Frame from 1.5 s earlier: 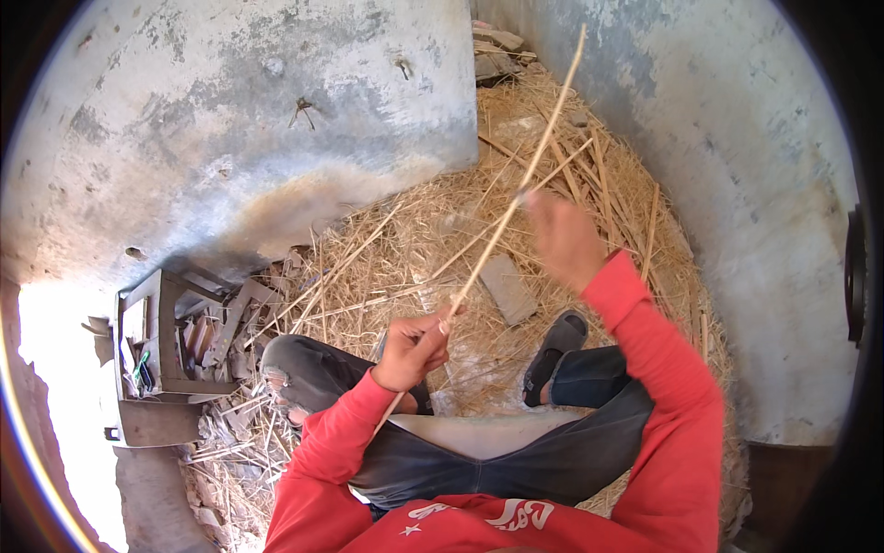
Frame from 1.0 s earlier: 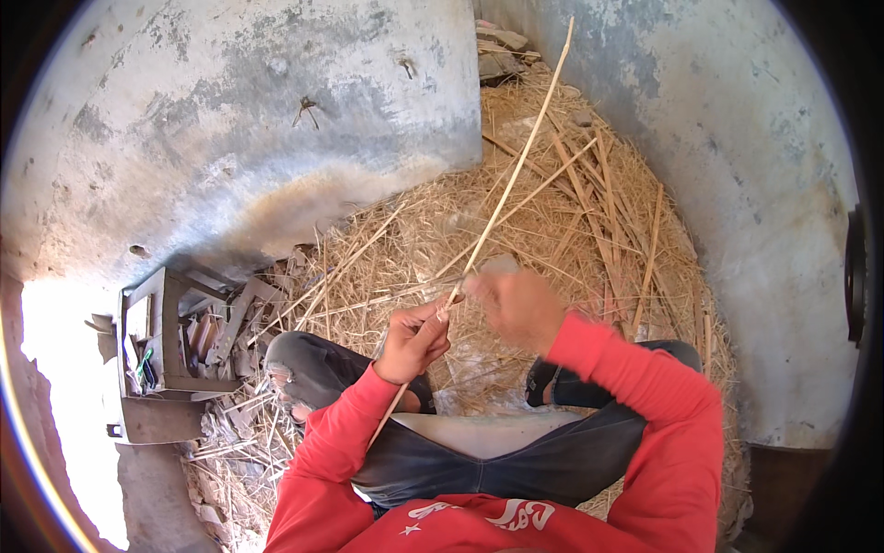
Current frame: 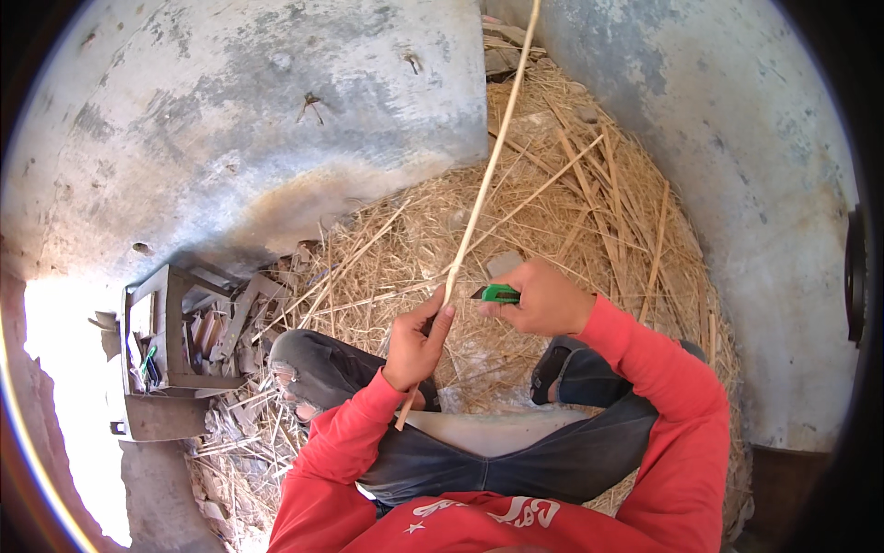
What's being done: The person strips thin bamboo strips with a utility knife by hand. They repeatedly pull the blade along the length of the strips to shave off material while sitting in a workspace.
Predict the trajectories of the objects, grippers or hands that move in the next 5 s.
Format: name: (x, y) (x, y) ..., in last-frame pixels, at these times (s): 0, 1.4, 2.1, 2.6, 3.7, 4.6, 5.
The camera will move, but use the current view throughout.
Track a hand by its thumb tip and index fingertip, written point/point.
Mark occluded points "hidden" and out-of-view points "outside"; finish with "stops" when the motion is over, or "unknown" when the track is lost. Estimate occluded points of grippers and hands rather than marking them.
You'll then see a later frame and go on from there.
long thin bamboo strip: (481, 198) (513, 220) (523, 199) (540, 226) (561, 245) (624, 397) (587, 314)
green utility knife: (499, 294) (553, 161) (509, 258) (500, 306) (575, 318) (567, 478) (615, 455)
left hand: (452, 311)/(448, 285) (459, 326)/(464, 304) (466, 318)/(461, 299) (470, 331)/(469, 309) (494, 386)/(494, 347) (467, 495)/(471, 470) (437, 471)/(443, 440)
right hand: (483, 306)/(501, 301) (554, 163)/(558, 193) (482, 270)/(499, 272) (504, 310)/(500, 310) (524, 313)/(523, 298) (524, 479)/(519, 454) (665, 447)/(612, 417)

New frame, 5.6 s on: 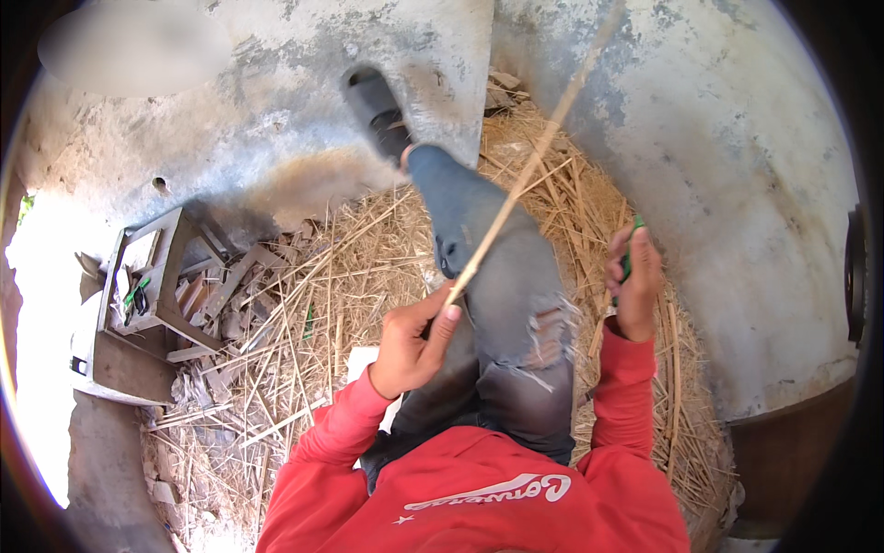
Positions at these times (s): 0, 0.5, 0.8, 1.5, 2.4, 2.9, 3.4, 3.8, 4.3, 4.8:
long thin bamboo strip: (529, 169) (559, 203) (574, 219) (543, 231) (528, 108) (526, 149) (537, 170) (519, 181) (502, 155) (527, 141)
green utility knife: (628, 257) (525, 292) (518, 333) (506, 302) (569, 92) (616, 156) (584, 154) (571, 151) (610, 150) (560, 125)
left hand: (452, 309)/(456, 282) (461, 345)/(447, 355) (481, 349)/(464, 361) (462, 355)/(445, 364) (516, 124)/(524, 138) (522, 160)/(531, 164) (532, 174)/(542, 181) (513, 192)/(517, 183) (495, 168)/(508, 166) (506, 169)/(517, 164)
right hand: (642, 230)/(613, 248) (525, 298)/(530, 311) (515, 338)/(527, 346) (503, 302)/(517, 303) (553, 78)/(544, 95) (615, 134)/(602, 143) (566, 143)/(560, 162) (554, 146)/(555, 165) (592, 132)/(589, 145) (554, 121)/(552, 136)

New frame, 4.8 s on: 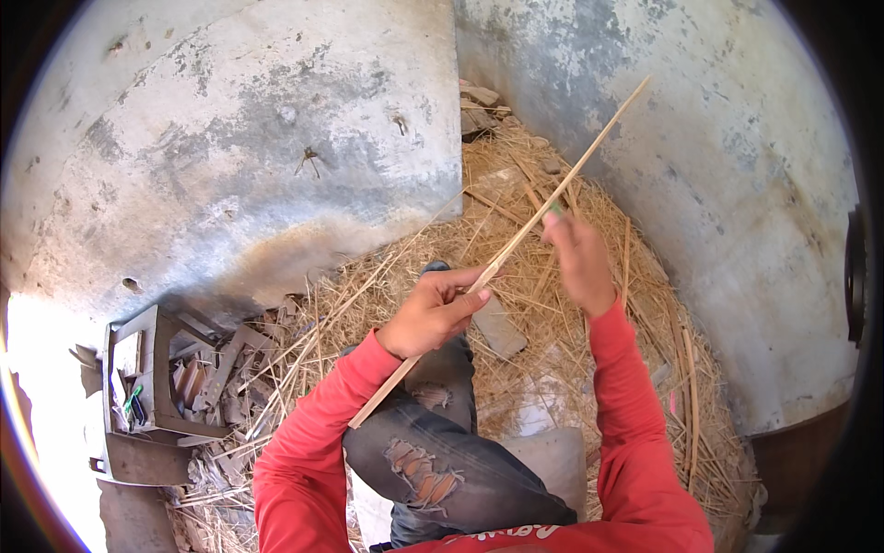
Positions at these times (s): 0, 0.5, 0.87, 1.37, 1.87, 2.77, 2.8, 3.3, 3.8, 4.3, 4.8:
long thin bamboo strip: (514, 245) (498, 262) (509, 267) (526, 275) (544, 244) (509, 282) (510, 279) (508, 277) (511, 276) (502, 281) (494, 266)
green utility knife: (557, 210) (510, 278) (521, 282) (555, 260) (592, 235) (524, 296) (529, 291) (639, 245) (564, 232) (531, 266) (502, 290)
left hand: (487, 296)/(502, 275) (473, 309)/(483, 276) (479, 316)/(491, 280) (494, 322)/(509, 289) (502, 300)/(522, 290) (490, 320)/(507, 284) (489, 319)/(506, 283) (492, 307)/(502, 286) (497, 309)/(518, 288) (484, 308)/(503, 279) (477, 305)/(492, 269)
right hand: (550, 213)/(547, 222) (510, 265)/(517, 275) (529, 261)/(531, 263) (660, 187)/(649, 217) (562, 223)/(559, 229) (513, 296)/(516, 300) (512, 295)/(514, 298) (644, 213)/(626, 232) (548, 230)/(541, 246) (528, 272)/(525, 277) (490, 292)/(499, 288)

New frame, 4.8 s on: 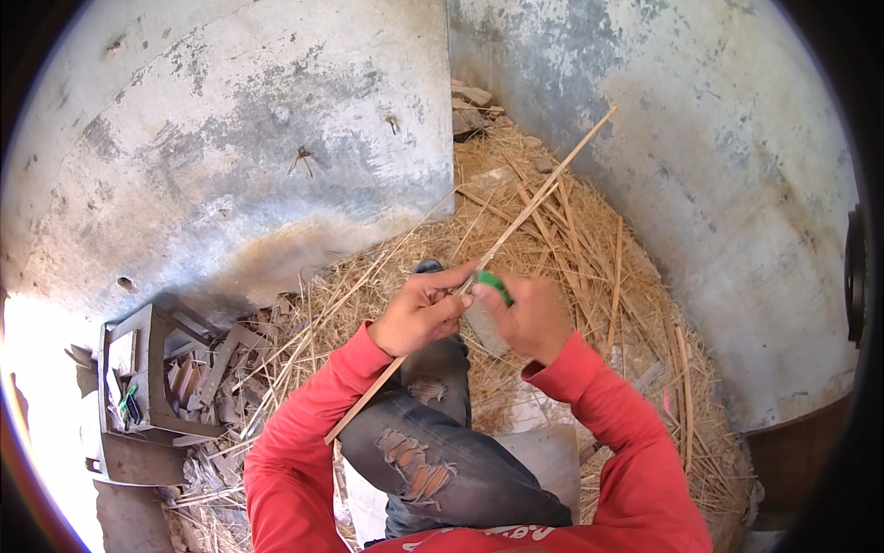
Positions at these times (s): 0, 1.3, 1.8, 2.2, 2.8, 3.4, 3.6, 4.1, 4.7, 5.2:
long thin bamboo strip: (485, 261) (491, 296) (505, 290) (500, 259) (496, 278) (508, 289) (517, 285) (488, 320) (485, 315) (516, 271)
green utility knife: (493, 285) hidden hidden (533, 259) (503, 296) (633, 248) (636, 226) (584, 225) (572, 230) (618, 182)
left hand: (468, 299)/(483, 265) (480, 321)/(497, 293) (483, 316)/(501, 290) (472, 296)/(500, 278) (475, 309)/(493, 281) (477, 323)/(504, 303) (474, 326)/(502, 307) (422, 399)/(451, 384) (472, 340)/(481, 312) (416, 427)/(421, 366)
right hand: (481, 286)/(490, 283) (564, 225)/(562, 239) (569, 237)/(564, 242) (533, 265)/(527, 288) (500, 297)/(497, 289) (652, 219)/(627, 230) (646, 193)/(623, 195) (571, 197)/(554, 216) (560, 205)/(550, 231) (621, 154)/(602, 176)

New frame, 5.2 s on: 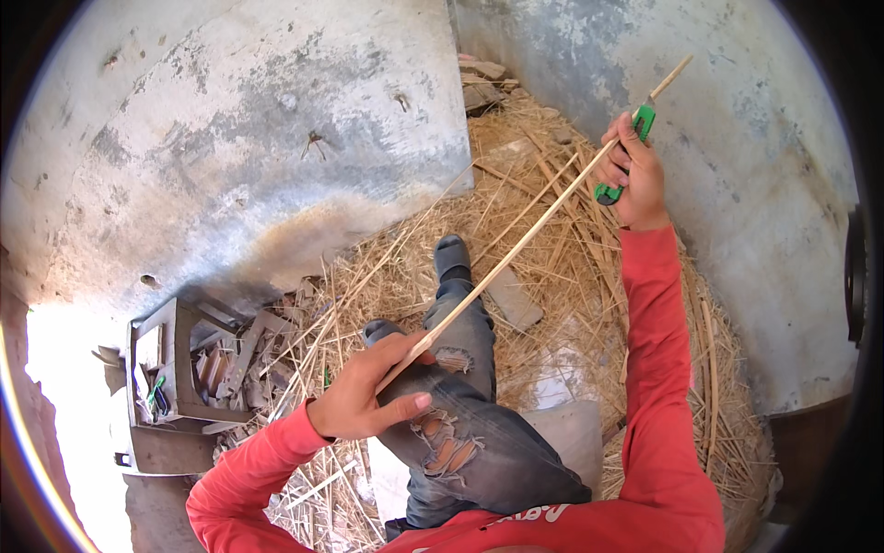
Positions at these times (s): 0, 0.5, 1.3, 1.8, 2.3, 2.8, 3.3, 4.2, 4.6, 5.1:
long thin bamboo strip: (525, 241) (480, 291) (465, 303) (450, 289) (462, 289) (460, 292) (458, 307) (465, 302) (468, 297) (437, 296)
green utility knife: (630, 147) (518, 239) (497, 266) (486, 281) (524, 227) (506, 256) (554, 173) (582, 162) (606, 142) (667, 129)
left hand: (427, 403)/(433, 341) (473, 347)/(484, 302) (462, 337)/(472, 303) (451, 307)/(456, 272) (459, 318)/(465, 278) (454, 329)/(458, 290) (454, 330)/(466, 295) (459, 331)/(472, 296) (462, 327)/(475, 288) (435, 319)/(456, 293)
right hand: (631, 117)/(613, 140) (491, 239)/(488, 261) (545, 185)/(555, 192) (480, 280)/(496, 265) (509, 227)/(519, 237) (493, 270)/(511, 255) (551, 180)/(555, 194) (543, 174)/(555, 162) (584, 122)/(569, 142) (685, 89)/(663, 90)

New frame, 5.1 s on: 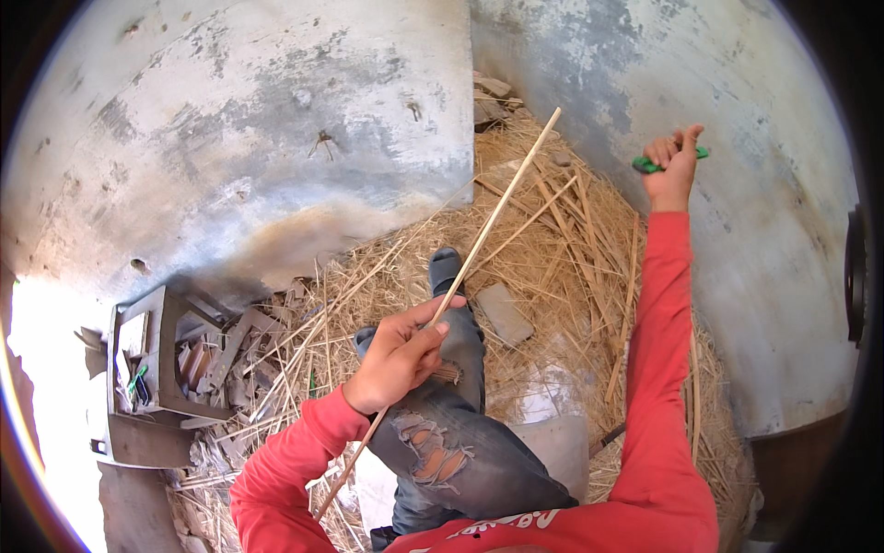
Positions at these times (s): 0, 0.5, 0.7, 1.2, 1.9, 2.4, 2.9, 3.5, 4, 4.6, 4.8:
long thin bamboo strip: (445, 304) (477, 291) (483, 293) (470, 302) (451, 291) (455, 302) (466, 307) (462, 318) (472, 312) (471, 299) (479, 301)
green utility knife: (668, 159) (560, 204) (588, 176) (532, 243) (531, 275) (486, 290) (540, 215) (560, 195) (568, 209) (578, 227) (565, 228)
left hand: (443, 327)/(462, 303) (469, 321)/(490, 308) (462, 326)/(480, 307) (464, 328)/(475, 303) (452, 316)/(454, 288) (456, 327)/(459, 302) (463, 329)/(468, 302) (460, 342)/(467, 312) (459, 345)/(466, 314) (459, 328)/(474, 308) (463, 328)/(482, 314)
right hand: (689, 122)/(668, 122) (532, 188)/(518, 204) (568, 172)/(556, 198) (515, 253)/(520, 250) (513, 280)/(519, 273) (482, 278)/(493, 266) (519, 230)/(533, 227) (545, 198)/(555, 202) (576, 180)/(584, 198) (568, 204)/(547, 221) (538, 213)/(525, 228)

